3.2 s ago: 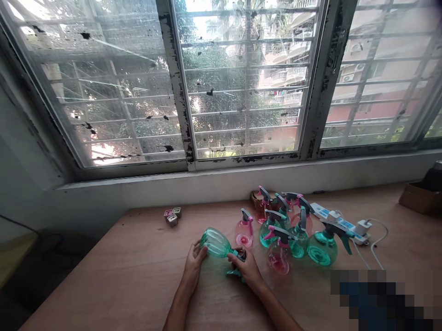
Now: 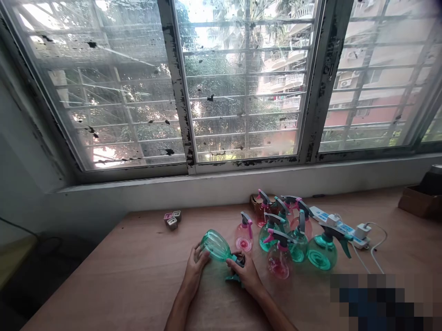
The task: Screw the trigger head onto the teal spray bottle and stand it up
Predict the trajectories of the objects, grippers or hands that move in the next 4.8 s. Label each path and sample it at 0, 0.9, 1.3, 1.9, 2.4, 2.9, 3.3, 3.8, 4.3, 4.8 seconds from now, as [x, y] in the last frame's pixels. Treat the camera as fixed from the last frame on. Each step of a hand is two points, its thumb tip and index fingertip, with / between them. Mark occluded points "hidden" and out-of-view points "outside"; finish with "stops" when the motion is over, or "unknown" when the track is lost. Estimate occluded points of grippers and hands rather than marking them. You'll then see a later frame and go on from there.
left hand: [207, 250]/[204, 242] [206, 250]/[207, 242] [204, 249]/[205, 240] [209, 250]/[206, 240] [209, 251]/[207, 243] [209, 250]/[207, 245] [209, 251]/[206, 240] [215, 256]/[208, 241] [213, 253]/[207, 242] [207, 250]/[205, 244]

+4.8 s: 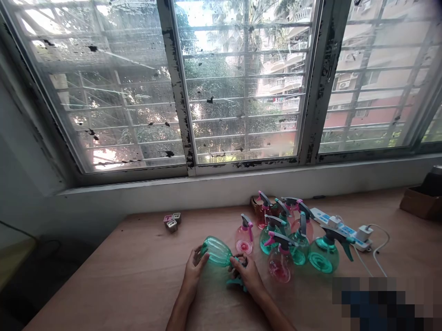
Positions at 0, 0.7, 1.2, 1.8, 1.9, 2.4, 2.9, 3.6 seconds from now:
teal spray bottle with trigger head: [219, 252] [219, 248] [219, 253] [216, 256] [216, 257] [219, 257] [209, 257] [207, 254]
left hand: [207, 253]/[205, 247] [204, 251]/[206, 243] [208, 256]/[209, 243] [202, 254]/[212, 248] [202, 254]/[210, 247] [205, 258]/[207, 242] [197, 248]/[200, 247] [195, 247]/[197, 245]
right hand: [231, 257]/[234, 259] [232, 257]/[234, 258] [235, 255]/[232, 259] [231, 263]/[229, 261] [228, 268]/[229, 262] [234, 260]/[231, 263] [223, 274]/[224, 263] [225, 269]/[227, 262]

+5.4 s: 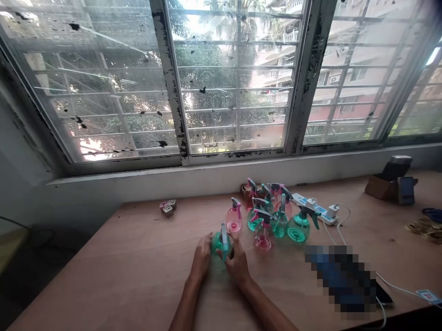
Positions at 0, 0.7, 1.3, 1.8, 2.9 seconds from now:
teal spray bottle with trigger head: [222, 244] [246, 230] stops
left hand: [210, 237]/[214, 233] [232, 239]/[227, 229] [213, 237]/[210, 228] [217, 247]/[214, 237] [215, 245]/[208, 236]

